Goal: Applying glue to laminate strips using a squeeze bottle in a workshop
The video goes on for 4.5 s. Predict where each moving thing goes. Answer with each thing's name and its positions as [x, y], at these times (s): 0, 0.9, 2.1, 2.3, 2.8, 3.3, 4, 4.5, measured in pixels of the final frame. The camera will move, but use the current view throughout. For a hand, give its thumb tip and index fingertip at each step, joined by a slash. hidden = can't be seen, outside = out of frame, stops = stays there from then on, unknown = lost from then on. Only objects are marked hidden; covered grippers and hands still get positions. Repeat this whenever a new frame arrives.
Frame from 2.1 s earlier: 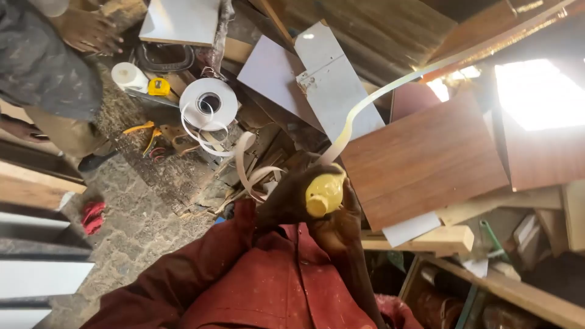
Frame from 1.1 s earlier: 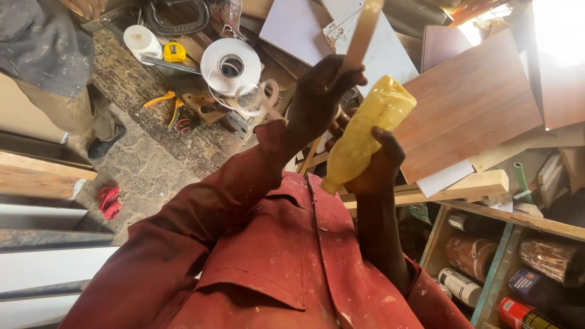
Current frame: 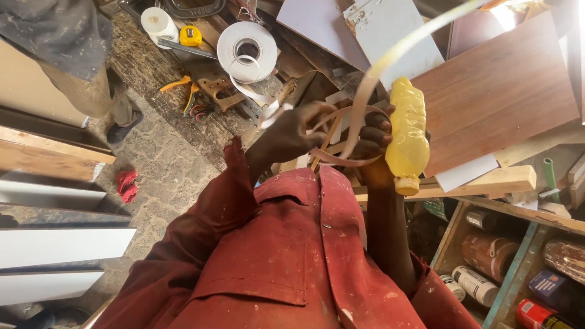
yellow glue squeeze bottle: [408, 135] [452, 159] [381, 157] [379, 158] [381, 163] [396, 169] [394, 152] [455, 165]
long laminate edge strip: [353, 137] [257, 140] [314, 141] [312, 139] [313, 143] [316, 156] [339, 75] [373, 153]
left hand: [326, 139]/[335, 113] [200, 74]/[202, 83] [267, 114]/[277, 121] [273, 119]/[275, 119] [288, 98]/[282, 58] [327, 129]/[311, 133] [338, 69]/[355, 81] [350, 110]/[348, 126]
right hand: [410, 123]/[399, 108] [458, 143]/[443, 130] [396, 148]/[362, 139] [385, 147]/[360, 141] [393, 150]/[360, 145] [408, 158]/[377, 148] [393, 127]/[394, 118] [471, 175]/[470, 149]

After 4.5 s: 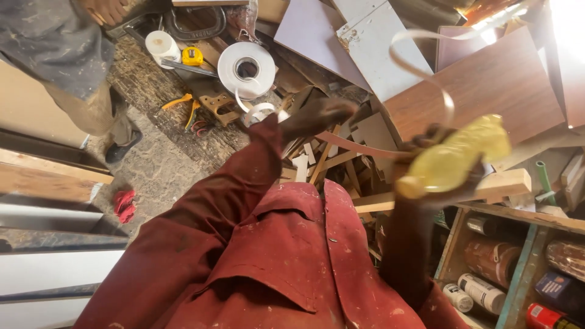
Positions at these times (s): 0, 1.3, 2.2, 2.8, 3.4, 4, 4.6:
yellow glue squeeze bottle: [454, 157] hidden [436, 171] [438, 115] [423, 99] [410, 116] [400, 118]
long laminate edge strip: [375, 152] [418, 165] [340, 124] [337, 149] [327, 157] [321, 160] [314, 163]
left hand: [351, 111]/[348, 129] [336, 147]/[334, 127] [335, 135]/[335, 143] [332, 163]/[330, 167] [316, 169]/[315, 180] [312, 168]/[309, 183] [304, 171]/[301, 189]
right hand: [470, 166]/[467, 141] outside [440, 168]/[442, 157] [401, 119]/[441, 104] [377, 113]/[422, 92] [364, 131]/[422, 111] [354, 128]/[405, 107]

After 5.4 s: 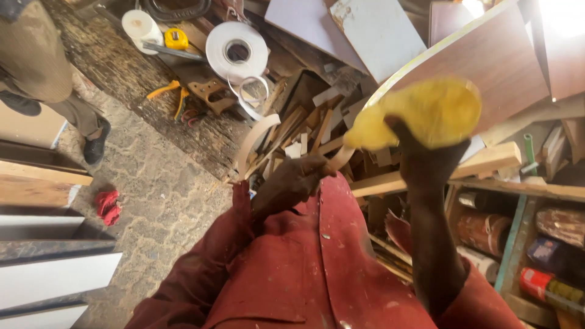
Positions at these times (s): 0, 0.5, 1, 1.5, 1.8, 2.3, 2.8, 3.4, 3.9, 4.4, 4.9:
yellow glue squeeze bottle: [416, 114] [508, 126] [469, 122] [460, 122] [436, 154] [371, 183] [288, 297] [270, 269] [242, 234] [283, 263] [302, 248]
long laminate edge strip: [340, 158] [335, 149] [331, 148] [323, 152] [309, 161] [293, 183] [268, 230] [216, 230] [194, 245] [197, 240] [200, 238]
left hand: [326, 167]/[330, 183] [319, 170]/[320, 178] [320, 165]/[322, 172] [311, 170]/[312, 178] [294, 182]/[289, 198] [279, 203]/[278, 212] [253, 248]/[254, 244] [195, 250]/[195, 255] [176, 258]/[182, 266] stops
right hand: [383, 127]/[453, 106] [505, 99]/[532, 131] [454, 131]/[462, 145] [417, 137]/[468, 102] [402, 162]/[445, 134] [361, 188]/[383, 159] [286, 284]/[281, 328] [257, 252]/[285, 265] [225, 231]/[253, 224] [287, 259]/[303, 272] [309, 248]/[327, 261]

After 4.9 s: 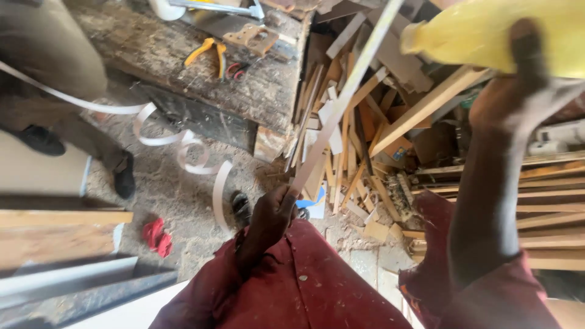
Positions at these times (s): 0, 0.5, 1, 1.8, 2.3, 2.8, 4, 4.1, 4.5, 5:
yellow glue squeeze bottle: [503, 35] [457, 49] [380, 85] [364, 101] [346, 139] [349, 140] [337, 164] [357, 142] [347, 154] [324, 135]
long laminate edge strip: [311, 161] [307, 167] [304, 165] [298, 170] [289, 190] [281, 191] [273, 200] [284, 191] [274, 185] [255, 176]
left hand: [295, 190]/[300, 205] [296, 190]/[303, 195] [293, 189]/[294, 203] [287, 198]/[296, 197] [286, 201]/[291, 211] [279, 204]/[276, 220] [265, 212]/[275, 201] [271, 208]/[279, 200] [269, 194]/[278, 198] [249, 193]/[261, 163]
right hand: [514, 27]/outside [429, 44]/[490, 33] [351, 97]/[405, 58] [324, 133]/[388, 89] [322, 142]/[381, 98] [319, 150]/[378, 109] [311, 164]/[362, 127] [322, 156]/[370, 118] [319, 166]/[370, 127] [300, 151]/[351, 110]

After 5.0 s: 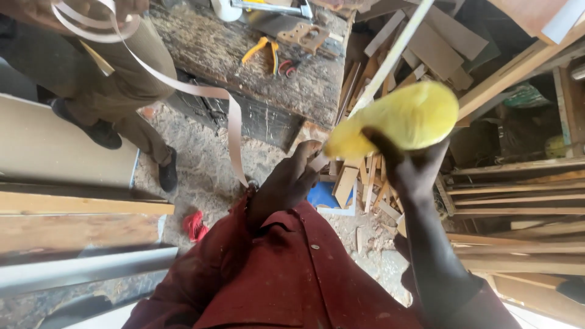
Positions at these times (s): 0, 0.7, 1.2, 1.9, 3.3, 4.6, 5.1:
yellow glue squeeze bottle: [393, 121] [358, 151] [355, 144] [388, 115] [308, 68] [311, 94] [288, 85]
long laminate edge strip: [319, 162] [313, 130] [321, 129] [280, 135] [250, 158] [244, 149] [231, 140]
left hand: [316, 177]/[323, 150] [308, 142]/[293, 90] [325, 146]/[313, 97] [266, 150]/[267, 162] [241, 168]/[239, 188] [236, 154]/[236, 171] [214, 151]/[219, 114]
right hand: [368, 137]/[422, 97] [364, 140]/[360, 123] [364, 137]/[365, 125] [370, 103]/[419, 97] [280, 96]/[300, 81] [292, 108]/[340, 67] [265, 122]/[304, 78]

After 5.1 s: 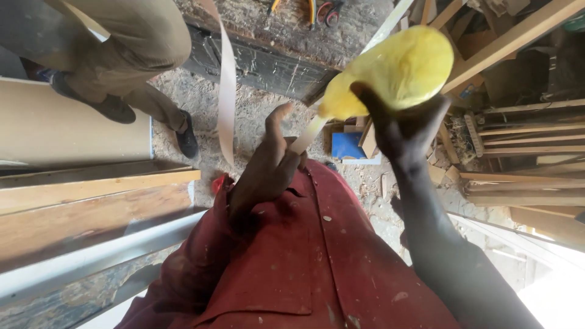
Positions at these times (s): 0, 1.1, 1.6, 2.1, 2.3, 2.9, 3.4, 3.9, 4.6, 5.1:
yellow glue squeeze bottle: [388, 73] [429, 150] [464, 141] [451, 114] [472, 99] [484, 40] [382, 35] [374, 28] [384, 27] [364, 36]
long laminate edge strip: [305, 138] [453, 74] [395, 143] [401, 117] [387, 112] [330, 105] [317, 110] [313, 108] [303, 100] [302, 100]
left hand: [289, 154]/[285, 105] [443, 85]/[446, 47] [400, 110]/[365, 155] [403, 131]/[393, 153] [386, 125]/[378, 132] [322, 119]/[316, 121] [307, 123]/[307, 128] [300, 125]/[300, 129] [291, 119]/[292, 127] [290, 117]/[293, 124]
right hand: [351, 119]/[417, 66] [443, 140]/[422, 123] [477, 126]/[458, 101] [466, 102]/[448, 78] [480, 93]/[475, 83] [464, 37]/[501, 24] [359, 43]/[369, 40] [353, 32]/[367, 29] [344, 43]/[369, 34] [342, 41]/[361, 35]

